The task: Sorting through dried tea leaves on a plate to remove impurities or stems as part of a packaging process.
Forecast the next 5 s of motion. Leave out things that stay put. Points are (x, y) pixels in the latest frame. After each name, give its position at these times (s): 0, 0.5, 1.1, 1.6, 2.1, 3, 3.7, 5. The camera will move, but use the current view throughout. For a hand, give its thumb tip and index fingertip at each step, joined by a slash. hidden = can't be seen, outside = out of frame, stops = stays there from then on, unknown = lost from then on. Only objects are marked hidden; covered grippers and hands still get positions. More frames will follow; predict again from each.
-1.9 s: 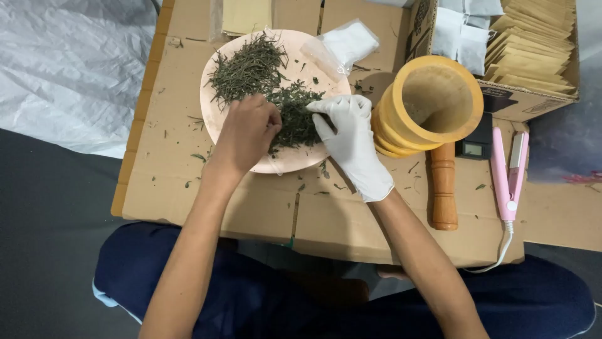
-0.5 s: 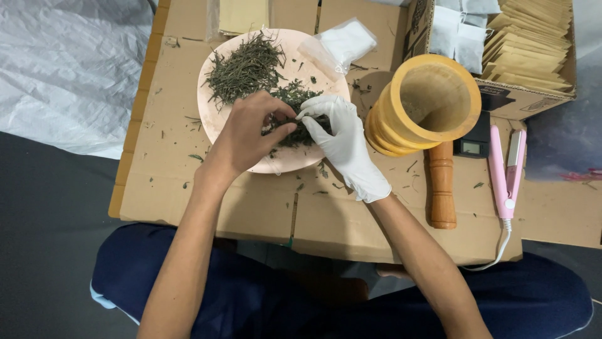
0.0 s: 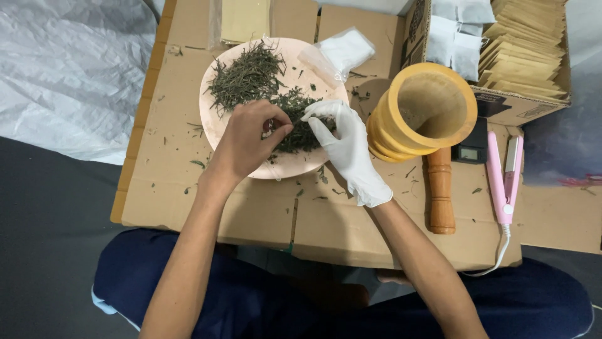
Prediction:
left hand: (290, 131)/(291, 128) (291, 126)/(295, 126) (296, 128)/(294, 126) (256, 99)/(261, 99) (253, 79)/(250, 78) (294, 130)/(294, 125) (295, 132)/(296, 118) (266, 100)/(268, 92)
right hand: (311, 117)/(307, 114) (309, 123)/(303, 109) (304, 117)/(302, 112) (316, 111)/(315, 103) (340, 109)/(324, 94) (308, 123)/(300, 109) (311, 117)/(305, 112) (316, 111)/(308, 106)

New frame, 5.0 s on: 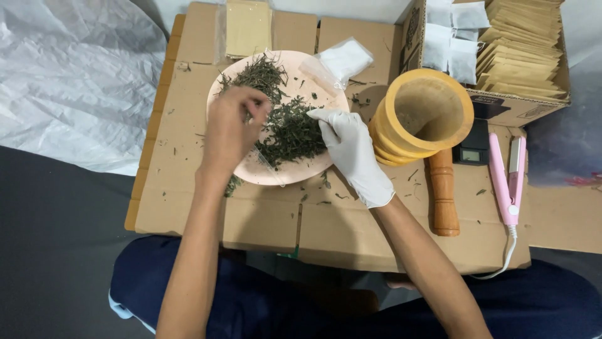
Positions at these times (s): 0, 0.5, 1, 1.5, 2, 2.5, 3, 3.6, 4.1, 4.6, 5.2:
left hand: (268, 110)/(270, 103) (307, 159)/(304, 145) (301, 150)/(300, 143) (302, 134)/(302, 128) (302, 131)/(299, 126) (303, 129)/(299, 124) (297, 123)/(299, 120) (283, 144)/(279, 130) (288, 138)/(288, 133) (283, 124)/(282, 117) (290, 137)/(294, 125)
right hand: (317, 119)/(309, 114) (325, 118)/(326, 125) (324, 116)/(329, 129) (301, 130)/(293, 114) (314, 125)/(306, 115) (304, 133)/(307, 129) (317, 124)/(317, 122) (319, 125)/(313, 117) (311, 138)/(306, 129) (316, 126)/(314, 116) (320, 124)/(319, 116)

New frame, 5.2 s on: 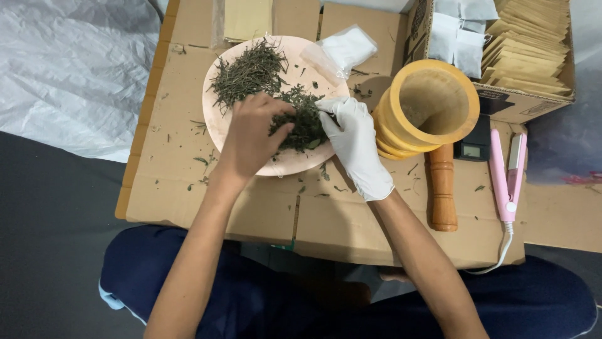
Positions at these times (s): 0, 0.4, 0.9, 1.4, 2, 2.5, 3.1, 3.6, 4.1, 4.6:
left hand: (290, 127)/(294, 114) (297, 135)/(296, 129) (294, 129)/(292, 124) (297, 128)/(296, 123) (302, 134)/(302, 125) (286, 115)/(286, 114) (247, 85)/(246, 82) (287, 135)/(284, 123) (295, 121)/(291, 118) (297, 121)/(294, 116)
right hand: (322, 113)/(321, 105) (325, 114)/(323, 107) (308, 120)/(299, 108) (308, 120)/(304, 114) (301, 124)/(299, 117) (309, 117)/(305, 114) (318, 111)/(310, 102) (325, 116)/(312, 100) (317, 115)/(305, 99) (304, 122)/(299, 114)

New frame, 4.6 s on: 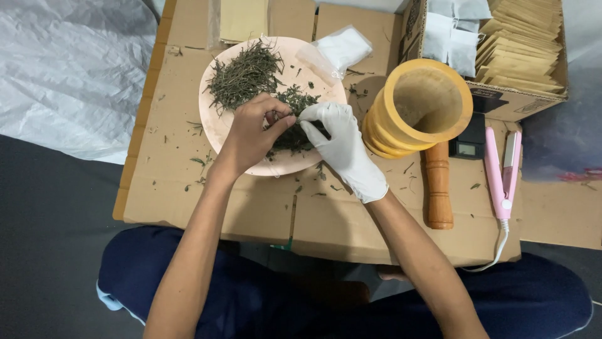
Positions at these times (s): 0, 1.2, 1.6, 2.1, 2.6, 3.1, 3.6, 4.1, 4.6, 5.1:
left hand: (293, 121)/(290, 116) (297, 123)/(297, 117) (294, 123)/(293, 121) (248, 85)/(247, 85) (247, 83)/(248, 82) (301, 139)/(295, 117) (291, 116)/(284, 111) (298, 122)/(291, 117) (295, 117)/(291, 115) (294, 119)/(289, 118)
right hand: (300, 122)/(295, 114) (300, 114)/(300, 105) (301, 121)/(301, 112) (304, 120)/(299, 110) (325, 115)/(309, 101) (326, 116)/(310, 101) (325, 114)/(310, 94) (310, 115)/(303, 100) (319, 105)/(318, 95) (311, 114)/(306, 100)

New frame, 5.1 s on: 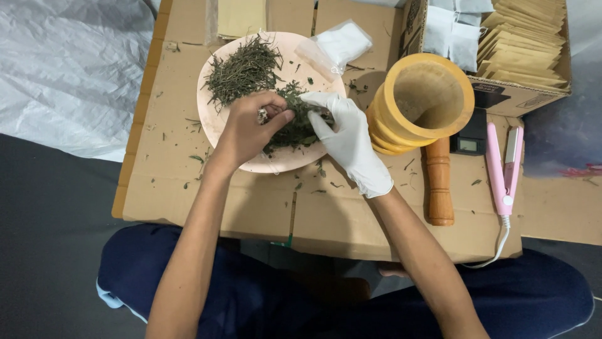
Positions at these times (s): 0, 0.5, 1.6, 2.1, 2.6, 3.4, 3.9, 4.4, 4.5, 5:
left hand: (293, 115)/(288, 114) (291, 123)/(287, 116) (306, 120)/(301, 119) (289, 111)/(288, 113) (250, 82)/(252, 85) (294, 132)/(284, 118) (295, 116)/(291, 110) (296, 118)/(293, 111) (294, 117)/(292, 111) (290, 112)/(287, 109)
right hand: (310, 111)/(304, 96) (319, 102)/(314, 97) (309, 110)/(302, 99) (312, 107)/(310, 97) (305, 113)/(305, 94) (317, 104)/(307, 86) (294, 118)/(296, 96) (305, 117)/(304, 103) (306, 116)/(304, 103) (311, 110)/(310, 100)

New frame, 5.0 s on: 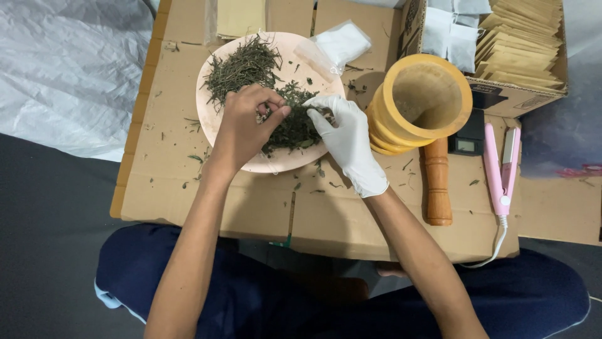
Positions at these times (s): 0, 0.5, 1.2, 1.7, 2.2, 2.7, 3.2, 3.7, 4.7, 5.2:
left hand: (290, 113)/(286, 110) (283, 106)/(280, 108) (287, 115)/(288, 111) (284, 114)/(283, 113) (284, 116)/(283, 113) (295, 119)/(297, 104) (288, 113)/(286, 111) (290, 119)/(290, 117) (282, 112)/(285, 113) (289, 117)/(291, 118)
right hand: (311, 111)/(310, 101) (307, 112)/(307, 102) (300, 115)/(299, 97) (309, 112)/(308, 112) (317, 106)/(315, 108) (310, 109)/(311, 111) (312, 109)/(306, 109) (292, 121)/(287, 107) (296, 116)/(296, 98) (290, 122)/(293, 120)

